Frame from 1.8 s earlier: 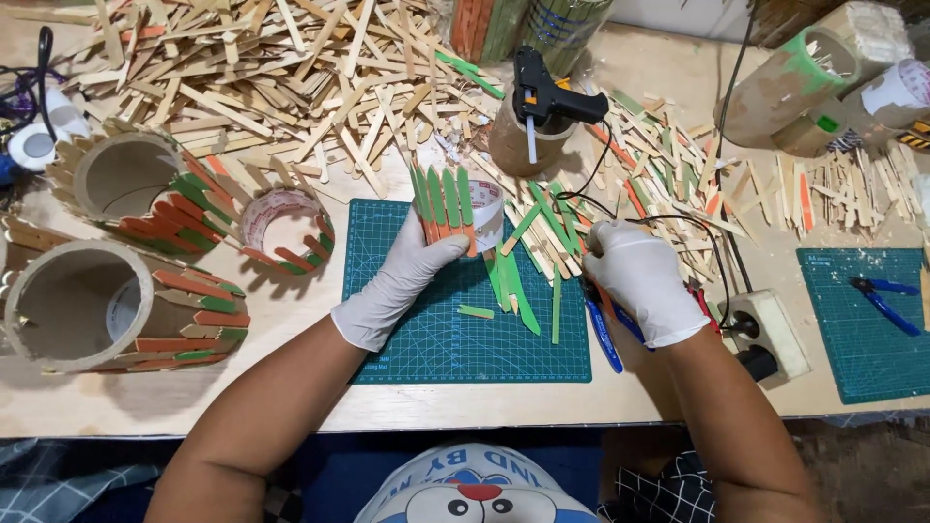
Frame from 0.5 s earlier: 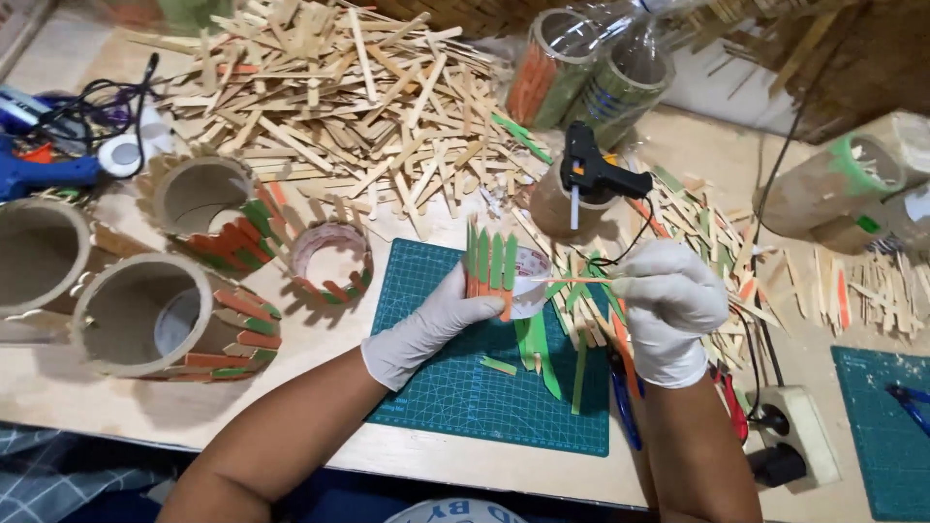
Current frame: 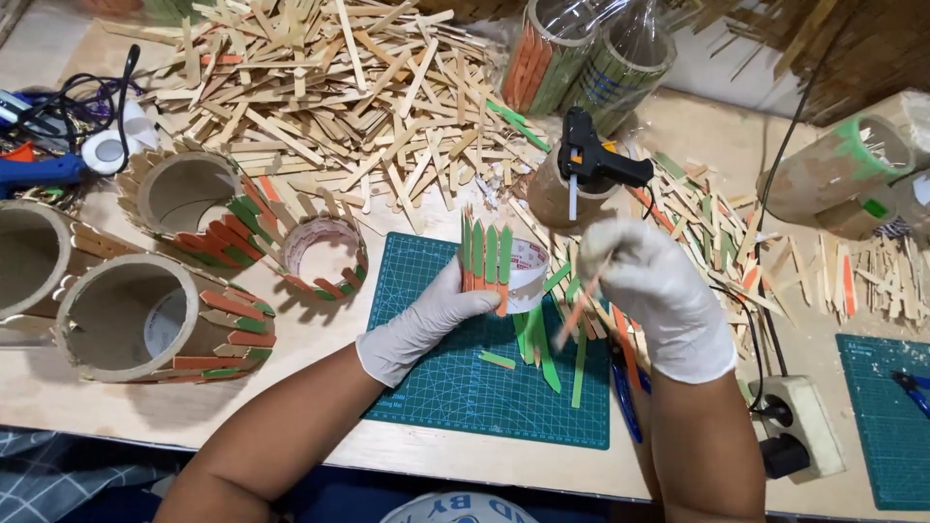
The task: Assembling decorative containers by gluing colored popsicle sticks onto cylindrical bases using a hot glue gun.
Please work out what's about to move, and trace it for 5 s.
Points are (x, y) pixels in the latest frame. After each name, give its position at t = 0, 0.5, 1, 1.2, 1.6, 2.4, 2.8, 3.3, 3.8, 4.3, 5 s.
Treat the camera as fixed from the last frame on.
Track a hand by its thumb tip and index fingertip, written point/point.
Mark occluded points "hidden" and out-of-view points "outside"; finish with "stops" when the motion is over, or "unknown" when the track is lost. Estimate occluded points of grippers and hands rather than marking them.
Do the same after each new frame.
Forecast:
pointed orange popsicle stick: (580, 305) (561, 306) (545, 289) (555, 269) (590, 279) (551, 292) (537, 271) (527, 272) stops
left hand: (505, 298)/(498, 238) (505, 298)/(499, 240) (509, 303)/(502, 241) (510, 302)/(505, 242) (511, 304)/(507, 241) (507, 305)/(502, 242) (510, 304)/(505, 239) (511, 311)/(506, 242) (507, 311)/(501, 244) (513, 323)/(503, 246) (515, 324)/(502, 243)
right hand: (598, 279)/(601, 267) (589, 281)/(607, 240) (552, 273)/(570, 233) (561, 247)/(582, 200) (591, 248)/(583, 181) (573, 285)/(565, 258) (540, 249)/(557, 196) (516, 255)/(532, 197) (510, 253)/(527, 199) (520, 251)/(536, 200) (528, 254)/(530, 211)

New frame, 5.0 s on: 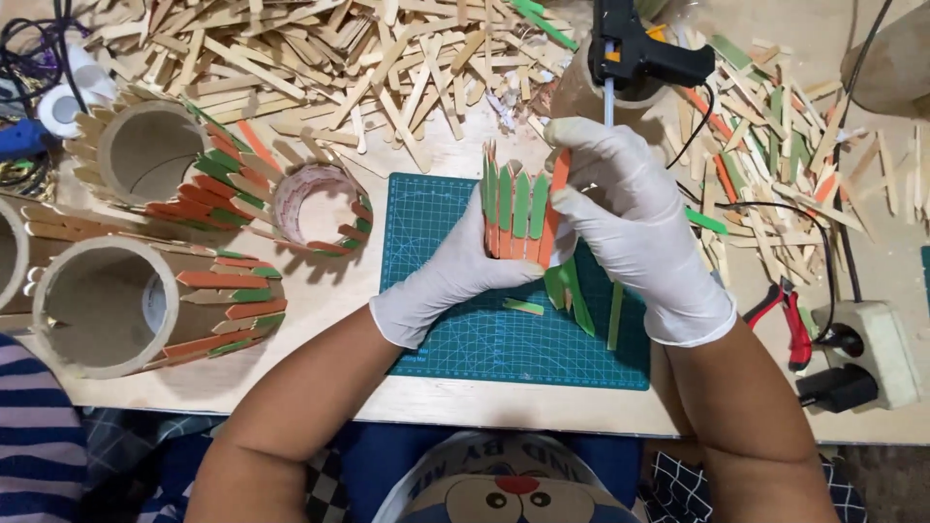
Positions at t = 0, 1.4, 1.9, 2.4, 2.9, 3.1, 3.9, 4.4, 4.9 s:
cardboard ring with green and orange sticks: (522, 214) (522, 212) (521, 212) (518, 210) (520, 211) (522, 212) (509, 200) (513, 209) (516, 209)
pointed orange popsicle stick: (554, 208) (551, 206) (553, 205) (553, 205) (553, 207) (551, 209) (532, 195) (538, 208) (541, 207)
blue-handled cutters: (664, 352) (664, 352) (664, 352) (664, 352) (664, 352) (664, 352) (664, 352) (663, 328) (676, 334)
left hand: (541, 271)/(523, 172) (539, 267)/(516, 171) (540, 266)/(513, 169) (540, 265)/(514, 168) (540, 268)/(517, 174) (553, 267)/(527, 175) (528, 261)/(503, 159) (531, 272)/(508, 172) (531, 267)/(514, 171)
right hand: (554, 187)/(555, 132) (550, 194)/(554, 137) (550, 191)/(555, 136) (551, 194)/(559, 138) (548, 194)/(557, 140) (558, 209)/(561, 125) (770, 262)/(754, 225) (661, 375)/(668, 300) (685, 378)/(679, 299)

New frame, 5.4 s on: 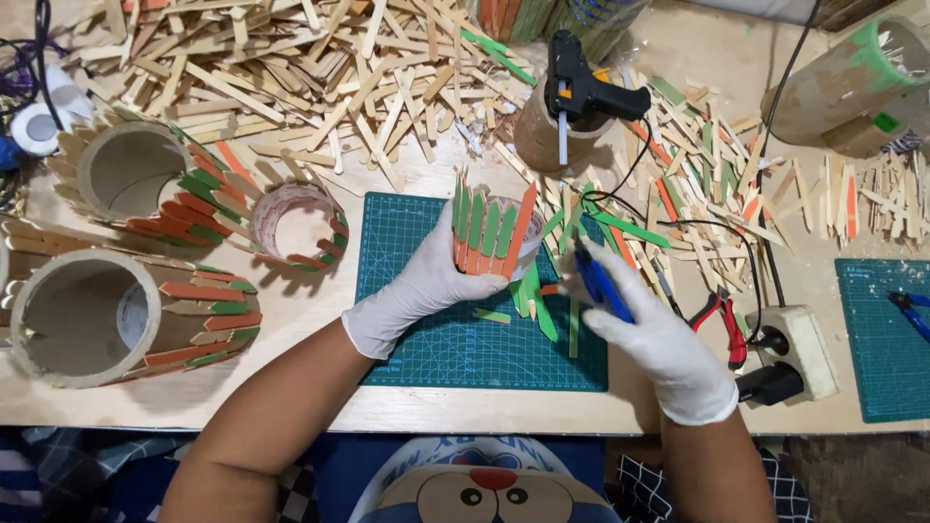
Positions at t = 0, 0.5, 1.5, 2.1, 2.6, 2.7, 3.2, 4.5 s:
blue-handled cutters: (599, 279) (577, 250) (568, 241) (570, 232) (568, 231) (568, 232) (570, 228) (565, 221)
right hand: (582, 319)/(586, 241) (562, 287)/(557, 210) (563, 271)/(538, 203) (567, 252)/(546, 196) (566, 244)/(541, 193) (566, 243)/(542, 194) (570, 239)/(546, 196) (569, 231)/(545, 197)

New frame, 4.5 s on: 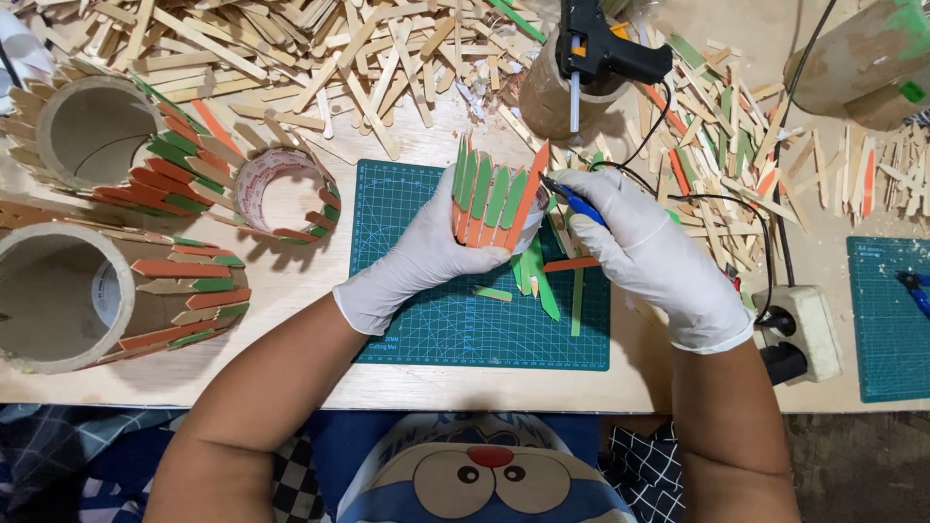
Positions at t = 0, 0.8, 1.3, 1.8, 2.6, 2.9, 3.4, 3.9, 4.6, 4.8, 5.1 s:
blue-handled cutters: (575, 202) (564, 194) (566, 195) (571, 201) (553, 194) stops
left hand: (509, 257)/(494, 166) (503, 250)/(477, 156) (501, 250)/(473, 155) (502, 256)/(475, 161) (502, 254)/(478, 162) (503, 253)/(478, 160) (500, 253)/(477, 161) (505, 257)/(484, 166) stops
right hand: (578, 212)/(553, 173) (561, 206)/(552, 178) (557, 198)/(546, 172) (556, 209)/(552, 186) (556, 200)/(546, 207) (557, 197)/(543, 202) (566, 195)/(550, 184) (562, 198)/(548, 191) (564, 194)/(550, 196) stops

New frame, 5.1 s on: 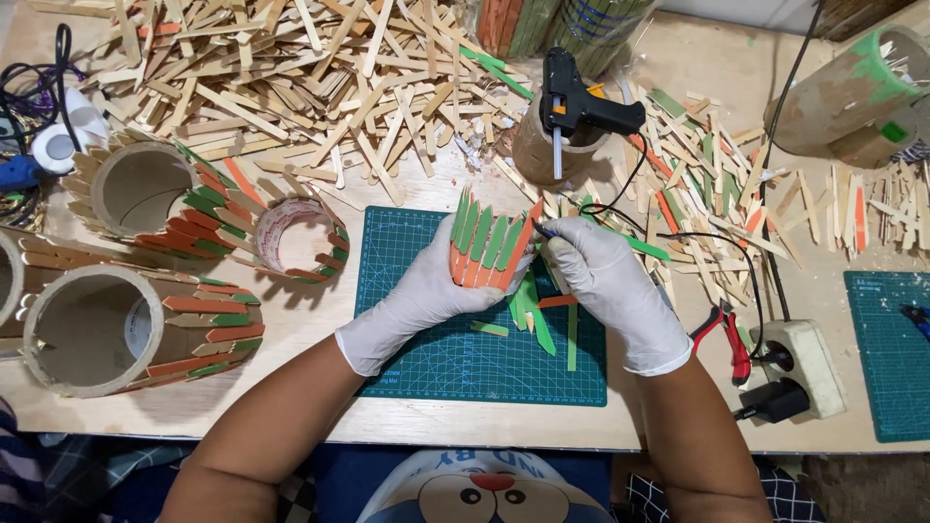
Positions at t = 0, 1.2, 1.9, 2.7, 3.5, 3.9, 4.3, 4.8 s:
pointed orange popsicle stick: (522, 244) (514, 243) (518, 264) (502, 270) stops
blue-handled cutters: (545, 231) (548, 229) (598, 267) (561, 273) stops
left hand: (500, 298)/(482, 216) (502, 296)/(486, 216) (468, 298)/(462, 202) (457, 286)/(459, 214) (452, 274)/(456, 210) (453, 277)/(458, 212) stops
right hand: (554, 234)/(539, 232) (557, 236)/(545, 233) (613, 280)/(596, 263) (569, 277)/(558, 271) (563, 276)/(551, 265) (562, 275)/(549, 264) (561, 276)/(548, 265) (557, 275)/(552, 277)

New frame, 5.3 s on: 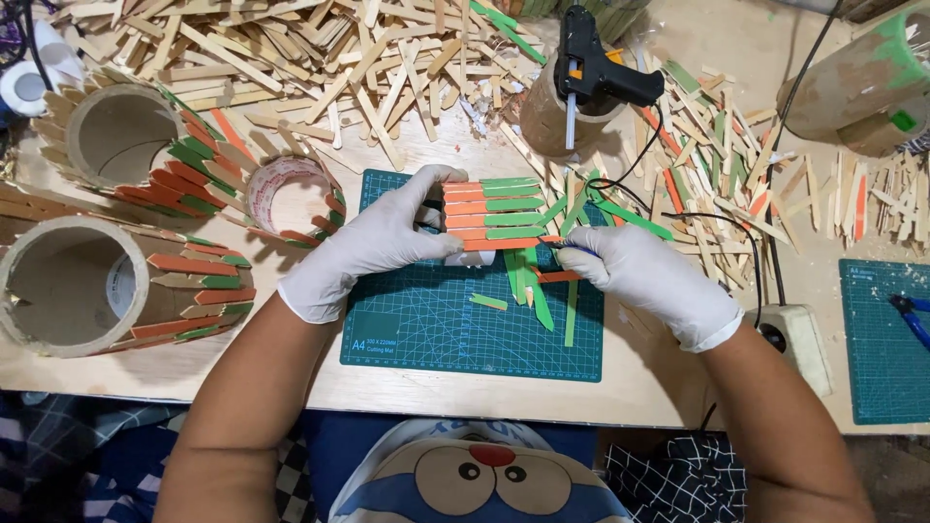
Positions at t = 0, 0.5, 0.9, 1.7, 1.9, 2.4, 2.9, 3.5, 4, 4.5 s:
cardboard ring with green and orange sticks: (491, 218) (486, 211) (452, 161) (453, 168) (468, 178) (462, 166) (452, 165) (471, 179) (468, 177) (465, 173)
pointed orange popsicle stick: (510, 243) (501, 237) (478, 169) (483, 178) (498, 198) (456, 159) (444, 161) (476, 179) (470, 175) (467, 172)
blue-handled cutters: (565, 245) (548, 252) (517, 295) (334, 304) (343, 356) (447, 319) (475, 304) stops
left hand: (463, 254)/(468, 185) (461, 250)/(462, 176) (468, 214)/(420, 123) (468, 222)/(417, 137) (482, 231)/(436, 136) (473, 208)/(458, 133) (468, 207)/(458, 134) (484, 230)/(470, 148) (480, 227)/(465, 146) (479, 219)/(462, 141)
right hand: (563, 252)/(568, 261) (542, 259)/(553, 261) (530, 316)/(496, 288) (316, 328)/(362, 287) (325, 394)/(348, 331) (438, 347)/(440, 284) (491, 292)/(474, 272) (545, 224)/(529, 221) (536, 258)/(519, 258) (600, 233)/(582, 218)

